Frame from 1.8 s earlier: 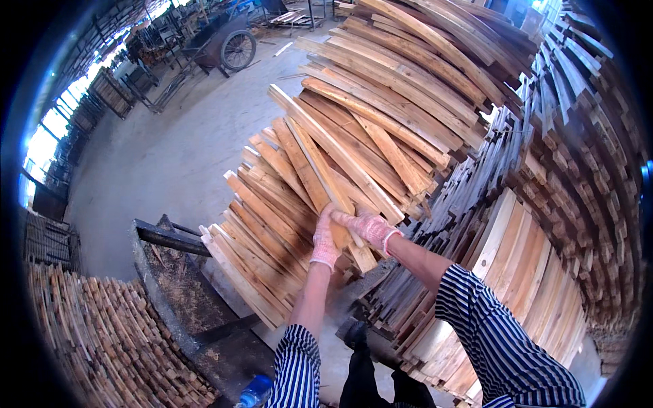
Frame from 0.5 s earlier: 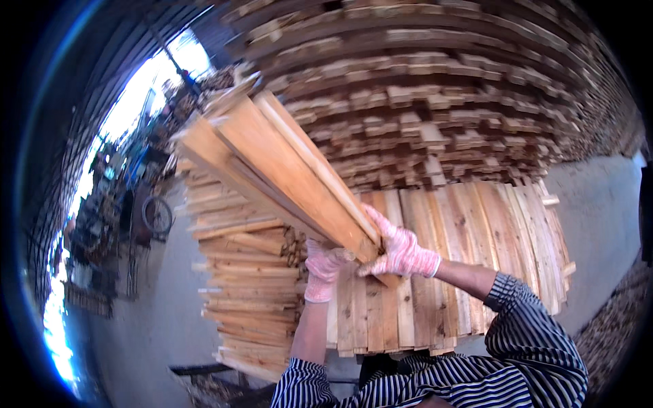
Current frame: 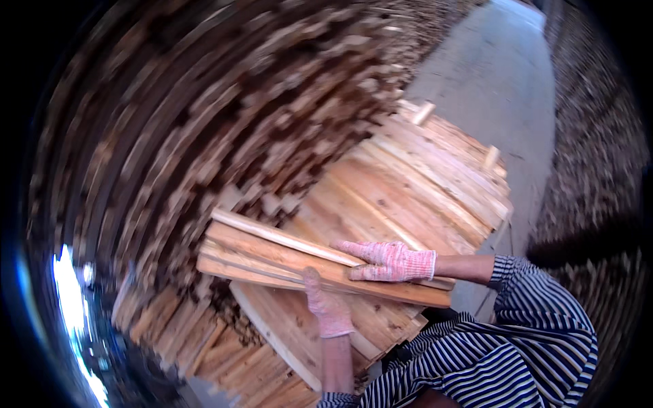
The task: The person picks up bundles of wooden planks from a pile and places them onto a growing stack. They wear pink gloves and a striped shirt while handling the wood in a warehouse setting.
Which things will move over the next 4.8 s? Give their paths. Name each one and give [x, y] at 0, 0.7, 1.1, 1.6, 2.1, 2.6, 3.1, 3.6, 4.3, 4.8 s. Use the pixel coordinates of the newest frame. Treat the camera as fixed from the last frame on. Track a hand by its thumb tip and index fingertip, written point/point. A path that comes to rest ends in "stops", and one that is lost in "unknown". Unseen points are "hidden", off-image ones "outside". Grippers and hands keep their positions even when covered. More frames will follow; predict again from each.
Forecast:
bundle of wooden planks: [316, 263] [425, 205] [435, 174] [438, 188] [457, 130] hidden hidden hidden hidden hidden
left hand: [306, 272]/[317, 250] [416, 188]/[414, 194] [421, 162]/[429, 176] [419, 164]/[431, 167] [469, 196]/[443, 161] [473, 192]/[449, 158] [275, 364]/[269, 368] [290, 370]/[294, 349] [276, 392]/[278, 372] [274, 403]/[274, 387]
right hand: [353, 277]/[339, 241] [456, 155]/[450, 144] [449, 187]/[443, 158] [446, 144]/[442, 135] [464, 139]/[457, 128] [457, 133]/[450, 126] [368, 170]/[353, 158] [267, 362]/[248, 361] [268, 388]/[266, 370] [273, 397]/[277, 392]

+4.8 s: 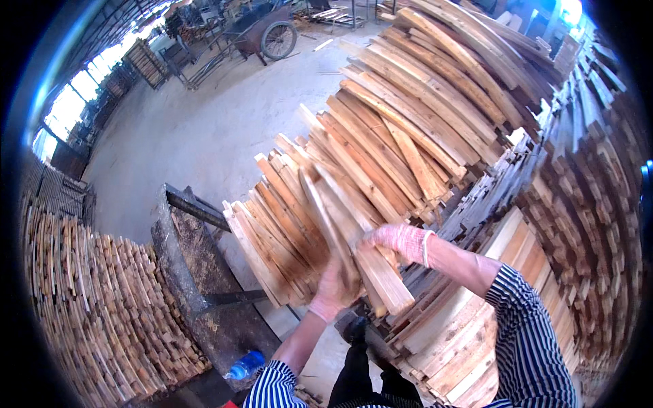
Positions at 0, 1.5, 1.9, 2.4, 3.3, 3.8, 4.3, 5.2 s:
bundle of wooden planks: [352, 237] [543, 337] [523, 392] [521, 383] [538, 398] [530, 393] [526, 389] outside
left hand: [334, 242]/[358, 237] [557, 349]/[550, 339] [543, 374]/[537, 375] [540, 376]/[535, 381] [553, 391]/[542, 390] [542, 392]/[533, 394] [538, 391]/[532, 384] outside/[522, 405]
right hand: [357, 252]/[356, 248] [541, 378]/[551, 353] outside/[549, 395] [545, 406]/[549, 402] outside/[552, 398] outside/[551, 407] [552, 398]/[554, 396] outside

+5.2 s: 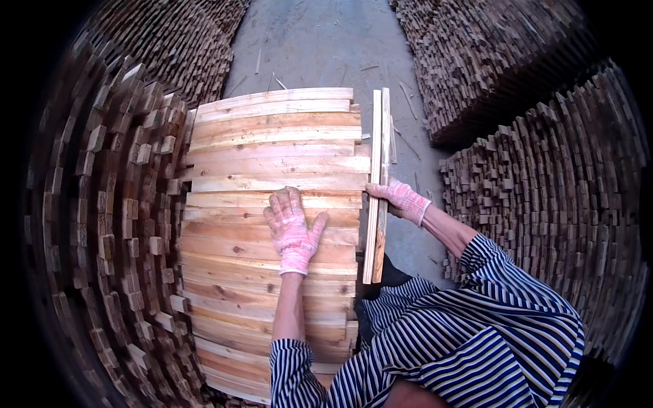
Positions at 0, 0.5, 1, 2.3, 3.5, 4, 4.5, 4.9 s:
bundle of wooden planks: [377, 184] [387, 187] [232, 201] [212, 349] stops
bundle of wooden planks: hidden hidden hidden hidden outside outside [351, 402] outside
left hand: [326, 214]/[292, 188] [326, 209]/[290, 185] [226, 253]/[222, 225] [352, 391]/[355, 380] outside/[332, 400] [371, 407]/[364, 403] [351, 390]/[344, 386] [355, 398]/[348, 397]
right hand: [368, 192]/[368, 183] [381, 188]/[377, 182] [320, 219]/[281, 186] [281, 407]/outside outside [331, 387]/[318, 399] [341, 391]/[320, 394] outside/[316, 407]

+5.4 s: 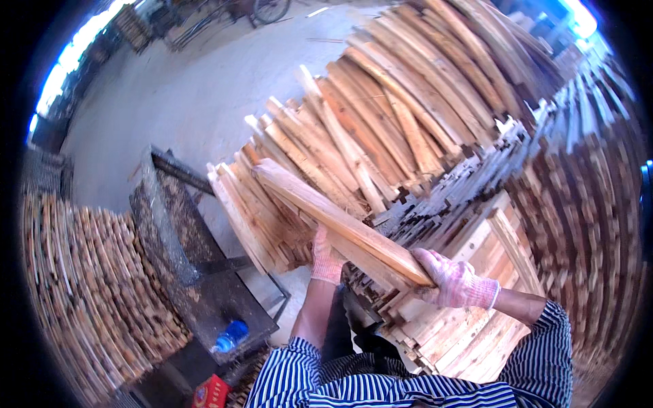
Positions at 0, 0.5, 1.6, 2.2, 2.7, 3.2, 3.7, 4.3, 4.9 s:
bundle of wooden planks: [515, 250] [515, 250] [516, 268] [519, 274] [516, 261] [526, 254] stops
bundle of wooden planks: [342, 226] [501, 129] [512, 353] [527, 334] [532, 331] [542, 339] stops
wooden plank: hidden hidden [507, 269] [457, 324] [457, 324] [466, 325] [449, 325] [460, 323] [460, 323]
left hand: [316, 220]/[334, 208] [475, 213]/[475, 198] [501, 291]/[518, 264] [500, 274]/[521, 249] [501, 229]/[513, 221] [470, 336]/[482, 320] [443, 338]/[466, 323] [345, 227]/[338, 228] [315, 226]/[318, 223]
right hand: [415, 293]/[414, 256] [511, 281]/[532, 232] [516, 371]/[526, 358] [527, 350]/[537, 339] [532, 346]/[545, 332] [488, 373]/[503, 355] [476, 378]/[489, 361] [483, 264]/[495, 244] [478, 257]/[490, 238]

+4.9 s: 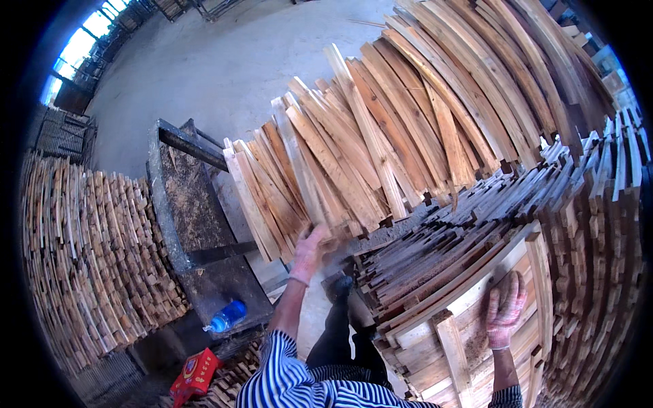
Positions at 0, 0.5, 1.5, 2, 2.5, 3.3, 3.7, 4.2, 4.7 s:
wooden plank: [456, 362] [456, 362] [456, 362] [464, 375] [471, 385] [457, 343] [453, 348] [455, 357] [467, 372]
thin bundle of pale planks: [301, 171] [305, 195] [354, 205] [478, 304] [567, 387] outside outside outside outside
left hand: [322, 226]/[325, 222] [301, 231]/[325, 227] [350, 188]/[368, 195] [457, 218]/[473, 225] [491, 397]/[519, 363] [455, 366]/[475, 351] [452, 370]/[470, 357] [453, 374]/[468, 361] [453, 375]/[461, 355]
right hand: [494, 290]/[511, 272] [319, 264]/[334, 254] [373, 285]/[395, 242] outside/[489, 370] outside/[543, 395] outside outside outside [484, 388]/[513, 370]

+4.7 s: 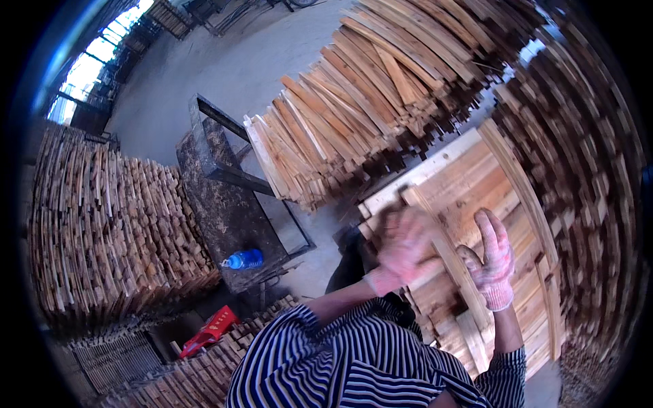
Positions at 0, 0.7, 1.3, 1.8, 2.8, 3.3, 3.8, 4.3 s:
thick bundle of wooden planks: [270, 158] [270, 158] [269, 157] [269, 156] [284, 164] [326, 107] [482, 27] [542, 136]
left hand: [433, 257]/[432, 226] [267, 203]/[280, 210] [273, 198]/[288, 193] [277, 185]/[284, 182] [276, 177]/[292, 177] [321, 129]/[334, 131] [465, 136]/[469, 101] [478, 202]/[505, 164]
right hand: [460, 251]/[479, 216] [307, 187]/[307, 168] [280, 170]/[298, 161] [276, 170]/[297, 160] [286, 172]/[305, 165] [332, 103]/[346, 101] [486, 159]/[542, 89] [508, 226]/[558, 174]

